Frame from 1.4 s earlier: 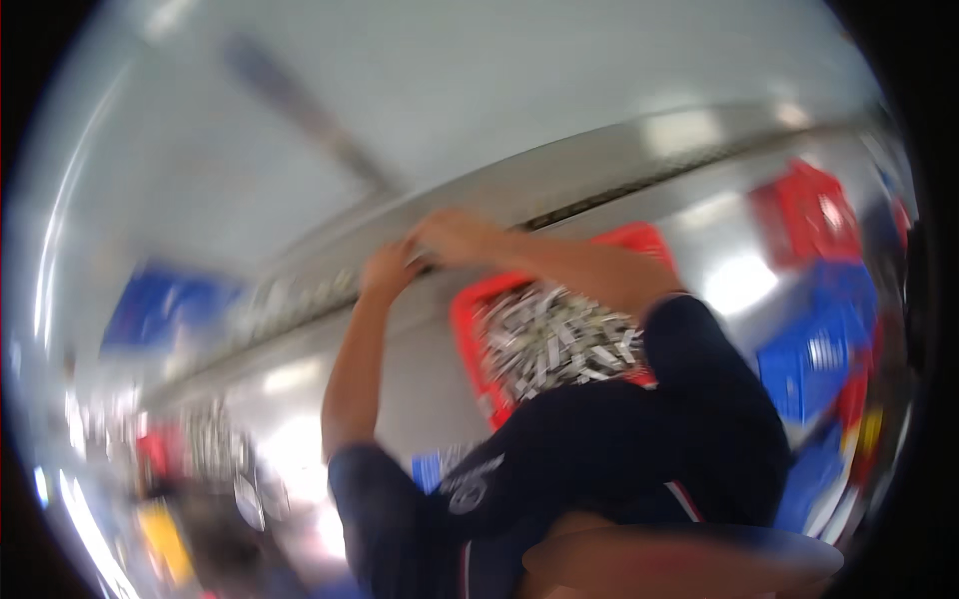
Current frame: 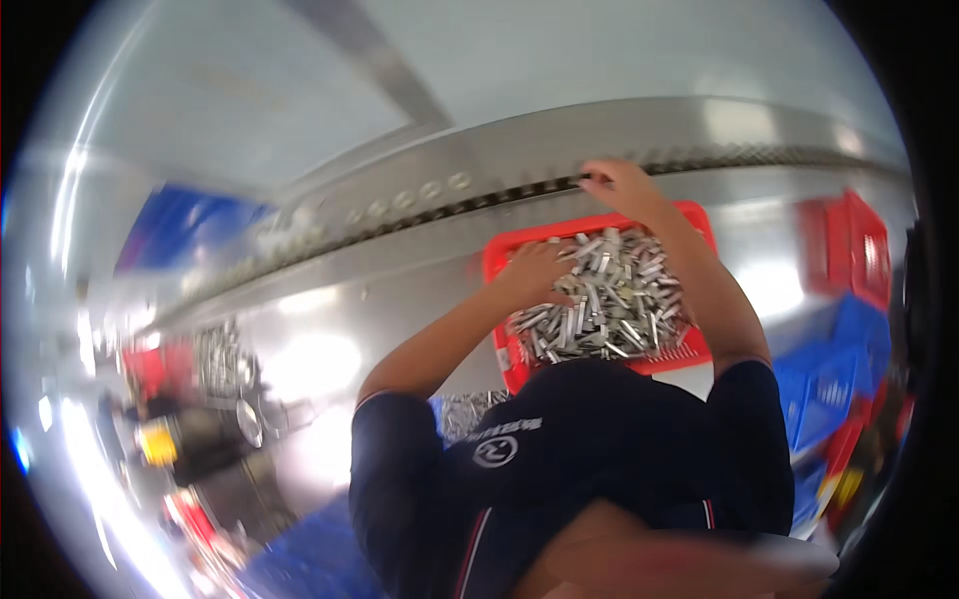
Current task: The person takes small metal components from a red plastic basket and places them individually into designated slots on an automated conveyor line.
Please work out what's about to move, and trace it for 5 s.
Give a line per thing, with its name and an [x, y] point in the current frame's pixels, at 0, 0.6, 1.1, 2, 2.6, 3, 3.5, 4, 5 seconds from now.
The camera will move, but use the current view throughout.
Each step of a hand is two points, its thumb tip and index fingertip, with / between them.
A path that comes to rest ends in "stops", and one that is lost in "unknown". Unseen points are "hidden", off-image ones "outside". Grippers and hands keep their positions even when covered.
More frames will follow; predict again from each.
small metal tube with pale cap: [590, 178] [509, 161] [495, 173] hidden hidden hidden hidden hidden hidden
small metal tube with pale cap: hidden [486, 168] [459, 175] hidden hidden hidden hidden hidden hidden
small metal tube with pale cap: hidden hidden hidden hidden [565, 263] [546, 218] [519, 160] hidden hidden
left hand: [567, 288]/[566, 258] [499, 175]/[486, 162] [508, 226]/[502, 184] [554, 311]/[551, 275] [521, 321]/[486, 298] [509, 309]/[479, 288] [477, 280]/[454, 272] [454, 217]/[438, 204] [514, 200]/[503, 159]
right hand: [580, 188]/[580, 175] [509, 174]/[512, 162] [577, 226]/[570, 203] [602, 275]/[587, 243] [558, 251]/[559, 231] [497, 126]/[502, 125] [532, 195]/[532, 155] [598, 240]/[599, 222] [593, 214]/[589, 168]

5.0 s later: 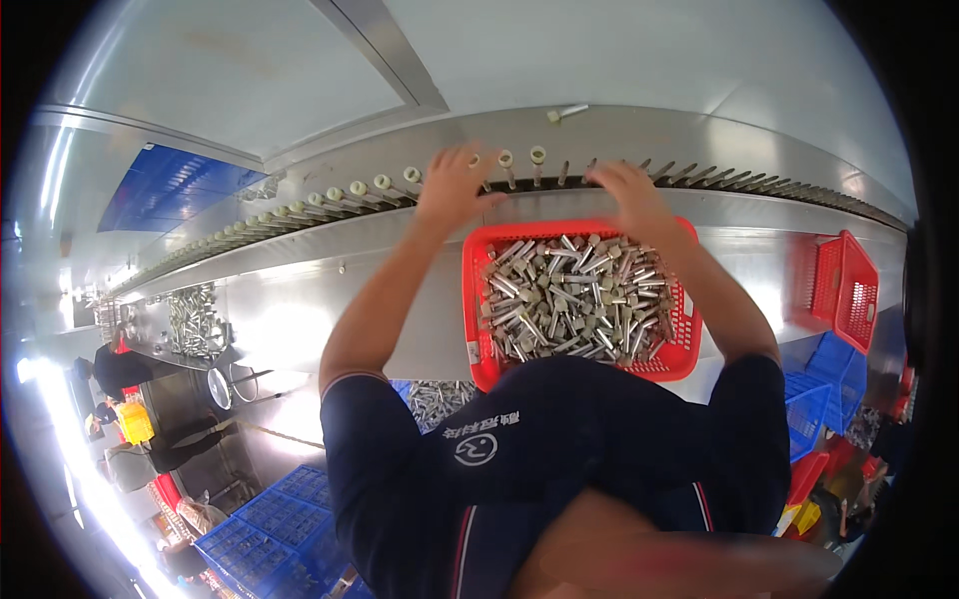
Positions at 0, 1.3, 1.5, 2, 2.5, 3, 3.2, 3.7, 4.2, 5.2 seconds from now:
small metal tube with pale cap: hidden [542, 142] [619, 234] [476, 171] hidden hidden hidden hidden hidden hidden
small metal tube with pale cap: hidden hidden hidden hidden [582, 116] [508, 164] hidden hidden hidden hidden
left hand: [506, 200]/[500, 158] [503, 164]/[493, 148] [527, 263]/[538, 216] [465, 181]/[459, 161] [513, 260]/[513, 244] [455, 184]/[443, 161] [477, 169]/[467, 152] [574, 322]/[578, 297] [476, 192]/[468, 176] [520, 197]/[510, 156]
right hand: [585, 223]/[586, 176] [540, 151]/[546, 135] [609, 251]/[608, 223] [480, 174]/[487, 154] [565, 130]/[580, 130] [537, 200]/[526, 153] [496, 171]/[499, 151] [552, 236]/[568, 211] [564, 171]/[560, 142] [618, 230]/[627, 186]

